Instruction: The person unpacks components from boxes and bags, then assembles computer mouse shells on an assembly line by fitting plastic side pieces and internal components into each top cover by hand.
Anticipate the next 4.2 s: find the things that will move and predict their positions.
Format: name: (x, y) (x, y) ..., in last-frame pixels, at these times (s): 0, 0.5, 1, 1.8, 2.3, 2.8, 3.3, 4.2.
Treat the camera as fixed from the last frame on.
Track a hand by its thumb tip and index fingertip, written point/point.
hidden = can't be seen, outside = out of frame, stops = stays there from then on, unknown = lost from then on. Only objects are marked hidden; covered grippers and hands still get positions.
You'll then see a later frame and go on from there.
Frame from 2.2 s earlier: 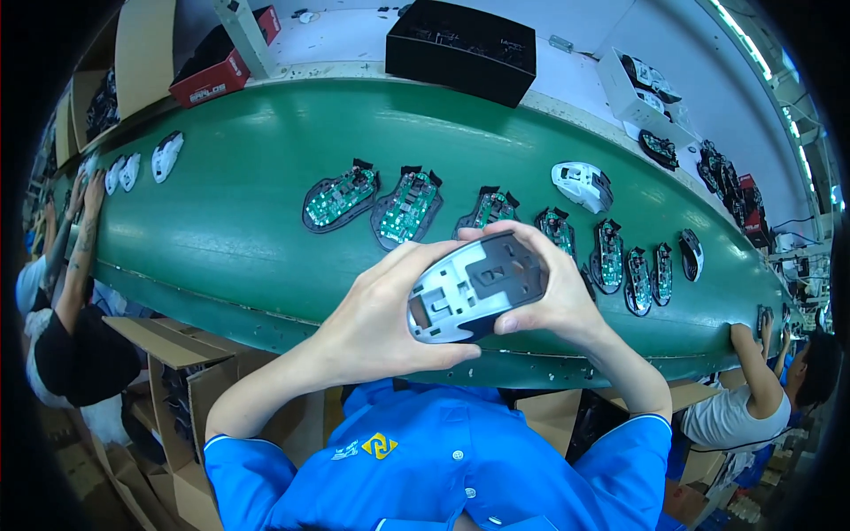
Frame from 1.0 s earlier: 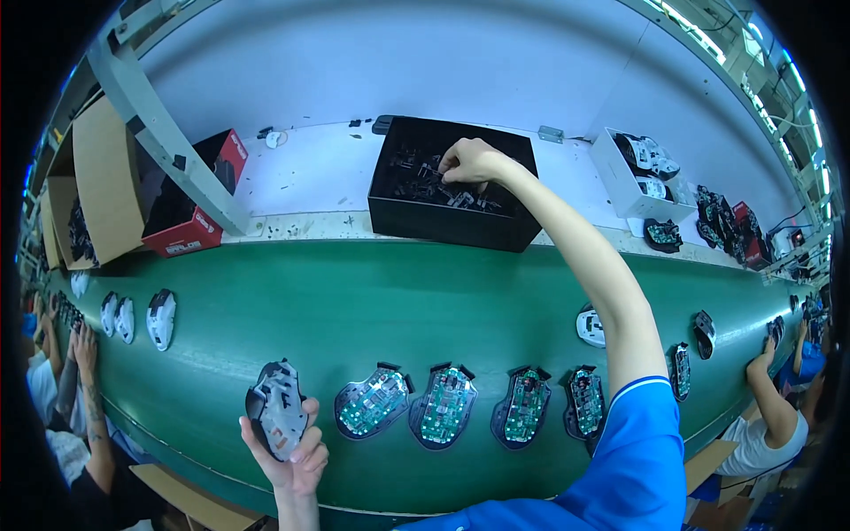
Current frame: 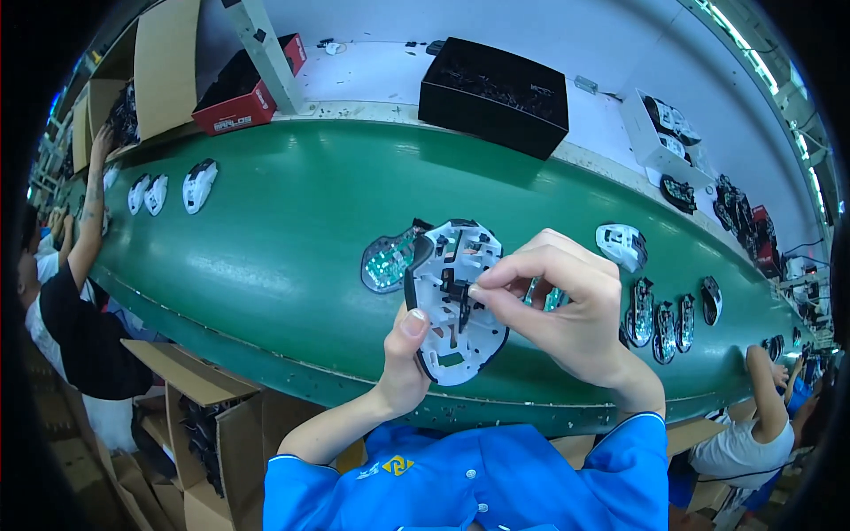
white and black mouse top cover: (456, 303) (470, 329) (481, 332) (484, 321) (509, 327) (530, 330) (526, 327) (684, 259)
white and black mouse top cover: (622, 247) (622, 247) (622, 247) (622, 247) (622, 247) (622, 247) (622, 247) (647, 256)
small black plastic insert: (458, 295) (471, 321) (483, 318) (486, 309) (512, 319) (529, 323) (524, 320) hidden
curved black side piece: hidden hidden hidden hidden (626, 396) (626, 396) (626, 396) (632, 356)
left hand: (411, 305)/(468, 269) (485, 351)/(467, 277) (478, 329)/(478, 276) (482, 313)/(485, 278) (505, 347)/(500, 279) (509, 354)/(496, 269) (508, 342)/(498, 261) (631, 276)/(641, 221)
right hand: (487, 291)/(492, 278) (504, 329)/(500, 321) (501, 339)/(526, 286) (504, 335)/(529, 253) (524, 337)/(567, 260) (530, 349)/(582, 261) (530, 339)/(579, 264) (631, 366)/(652, 331)

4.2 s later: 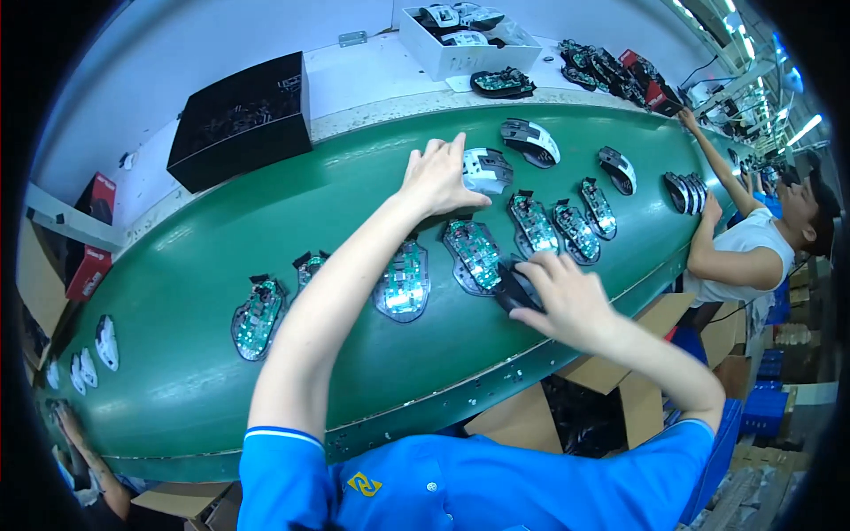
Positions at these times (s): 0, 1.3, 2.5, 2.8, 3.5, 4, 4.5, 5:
white and black mouse top cover: (483, 170) (202, 405) (222, 448) (223, 459) (236, 455) (244, 468) (246, 441) (172, 385)
curved black side piece: (521, 285) (299, 355) (305, 440) (308, 454) (313, 441) (324, 457) (309, 432) (197, 399)
left hand: (477, 201)/(458, 137) (240, 409)/(233, 356) (297, 481)/(229, 387) (306, 479)/(223, 393) (311, 475)/(234, 389) (309, 468)/(240, 409) (308, 452)/(259, 379) (177, 392)/(216, 365)
right hand: (519, 299)/(525, 250) (282, 372)/(274, 350) (296, 447)/(267, 406) (301, 457)/(268, 421) (313, 445)/(289, 401) (322, 482)/(242, 379) (303, 455)/(255, 360) (246, 106)/(248, 102)

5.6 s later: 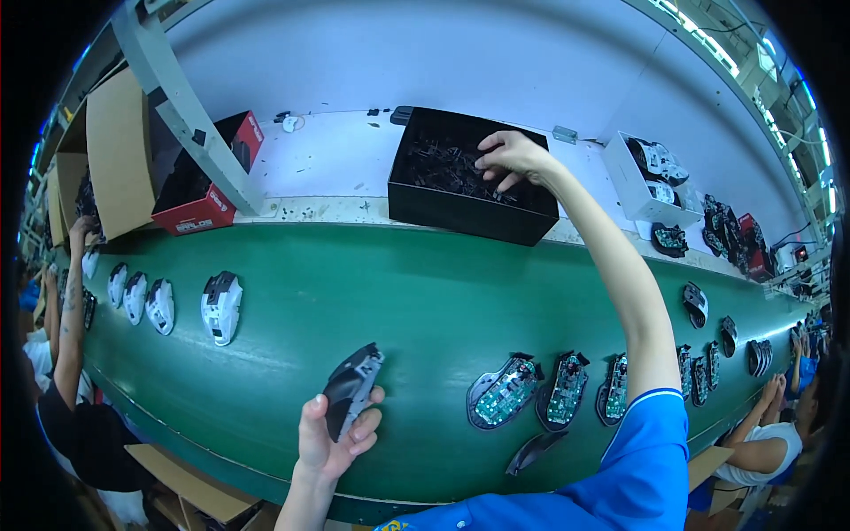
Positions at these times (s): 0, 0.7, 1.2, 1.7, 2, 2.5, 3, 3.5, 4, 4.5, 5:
white and black mouse top cover: (352, 392) (452, 453) (496, 506) (510, 512) (505, 502) (501, 510) (510, 507) (523, 515) (618, 274) (609, 302) (609, 302)
white and black mouse top cover: (222, 307) (222, 307) (222, 307) (222, 307) (222, 307) (222, 307) (222, 307) (222, 307) (222, 307) (245, 304) (432, 468)
small black plastic insert: (483, 166) (461, 476) (496, 496) (503, 484) (502, 473) (498, 481) (505, 479) (520, 486) hidden hidden hidden
curved black side piece: (534, 451) (534, 451) (534, 451) (534, 451) (534, 451) (534, 451) (534, 451) (534, 451) (534, 451) (558, 464) (535, 516)
left hand: (310, 395)/(370, 383) (401, 434)/(472, 431) (488, 513)/(493, 465) (494, 488)/(496, 460) (491, 479)/(492, 451) (485, 481)/(486, 455) (497, 486)/(493, 454) (496, 502)/(491, 467) (202, 383)/(188, 350) (267, 311)/(226, 304) (432, 482)/(411, 415)
right hand: (478, 164)/(479, 149) (491, 476)/(483, 465) (525, 501)/(514, 499) (517, 495)/(524, 458) (513, 490)/(514, 452) (505, 501)/(528, 449) (511, 486)/(549, 453) (519, 498)/(564, 455) (620, 275)/(618, 236) (562, 460)/(565, 430) (562, 497)/(548, 483)

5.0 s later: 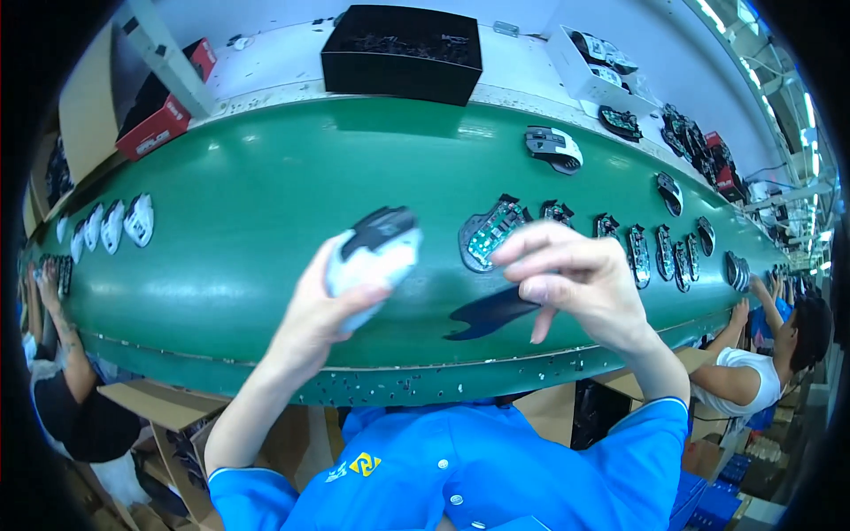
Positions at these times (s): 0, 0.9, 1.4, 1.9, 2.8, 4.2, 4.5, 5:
white and black mouse top cover: (372, 263) (438, 312) (436, 328) (455, 328) (352, 287) (337, 232) (348, 259) (377, 303)
small black plastic insert: hidden hidden hidden hidden hidden (384, 221) (357, 248) (388, 339)
curved black side piece: (494, 312) (475, 342) (464, 363) (496, 355) (382, 314) (326, 213) (335, 229) hidden
left hand: (373, 282)/(358, 234) (437, 409)/(400, 257) (430, 402)/(394, 284) (444, 399)/(426, 293) (347, 321)/(348, 263) (292, 224)/(342, 227) (314, 247)/(359, 249) (323, 271)/(402, 288)
right hand: (525, 291)/(504, 274) (481, 342)/(485, 313) (480, 363)/(479, 287) (494, 394)/(430, 260) (455, 236)/(423, 181) (386, 204)/(374, 223) (373, 252)/(367, 242) (424, 305)/(387, 309)

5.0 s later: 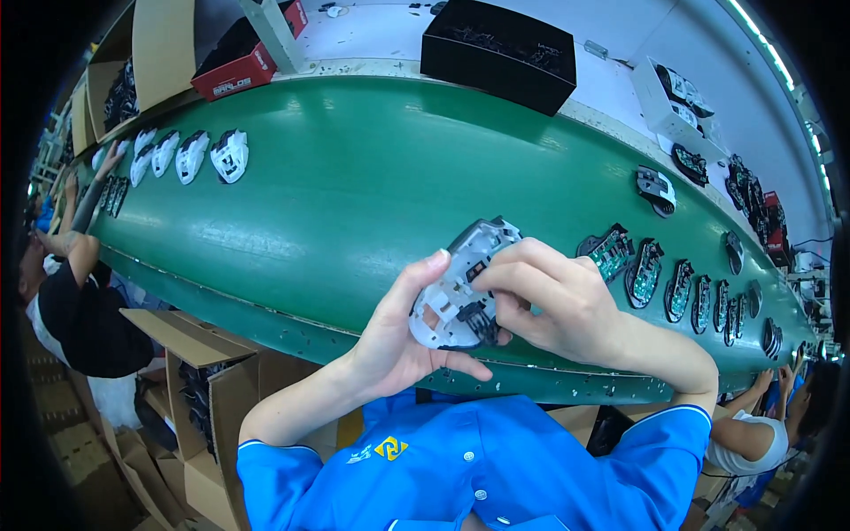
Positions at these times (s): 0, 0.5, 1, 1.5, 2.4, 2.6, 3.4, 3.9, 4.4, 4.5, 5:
white and black mouse top cover: (465, 285) (473, 276) (475, 305) (476, 311) (481, 281) (490, 288) (503, 271) (610, 140) (588, 182) stops
white and black mouse top cover: (191, 157) (191, 157) (191, 157) (191, 157) (191, 157) (191, 157) (191, 157) (191, 157) (244, 145) (201, 152) (215, 124)
small black plastic insert: (477, 320) (478, 313) (478, 305) (484, 301) (480, 267) (489, 275) (500, 259) hidden hidden hidden hidden
left hand: (434, 245)/(496, 276) (444, 251)/(498, 274) (462, 292)/(488, 285) (483, 308)/(492, 279) (466, 275)/(464, 235) (470, 306)/(466, 246) (478, 287)/(473, 226) (269, 209)/(254, 171) (266, 137)/(230, 125) (219, 143)/(205, 133) (216, 124)/(225, 89)
right hand: (514, 295)/(485, 292) (493, 331)/(471, 312) (531, 323)/(507, 307) (518, 314)/(505, 294) (486, 295)/(522, 210) (494, 298)/(528, 213) (500, 289)/(538, 210) (616, 171)/(603, 126) (749, 503)/(751, 501) (632, 473)/(638, 476) (550, 438)/(584, 419)

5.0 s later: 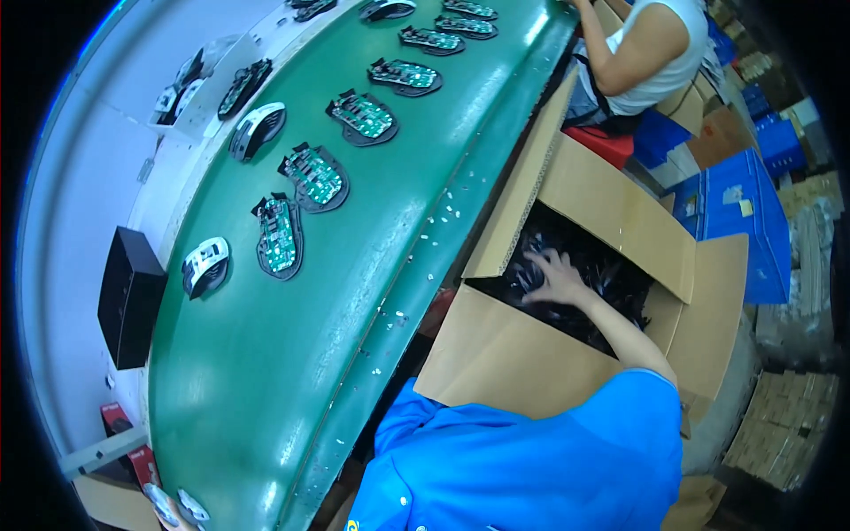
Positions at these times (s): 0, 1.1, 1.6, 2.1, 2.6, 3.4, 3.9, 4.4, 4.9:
white and black mouse top cover: (162, 504) (165, 469) (213, 522) (209, 484) (209, 484) (236, 438) (256, 437) (253, 444) (260, 455)
white and black mouse top cover: outside outside outside outside (164, 483) (172, 486) stops
bunch of black side pieces: (534, 269) (564, 249) (251, 446) (221, 487) (223, 477) (216, 471) stops
curved black side piece: hidden hidden hidden hidden hidden (183, 476) (227, 491) (228, 498) (230, 507)
left hand: (160, 506)/(145, 491) (165, 472)/(155, 462) outside/(205, 524) (192, 528)/outside (170, 473)/(169, 476) (205, 489)/(218, 467) (243, 514)/(222, 462) (249, 517)/(202, 473) (257, 523)/(211, 487)
right hand: (528, 305)/(528, 254) (580, 264)/(567, 238) (283, 407)/(247, 412) (239, 461)/(220, 462) (236, 457)/(218, 451) (185, 479)/(178, 471) (227, 474)/(210, 494) (239, 489)/(213, 503) (236, 510)/(177, 479)

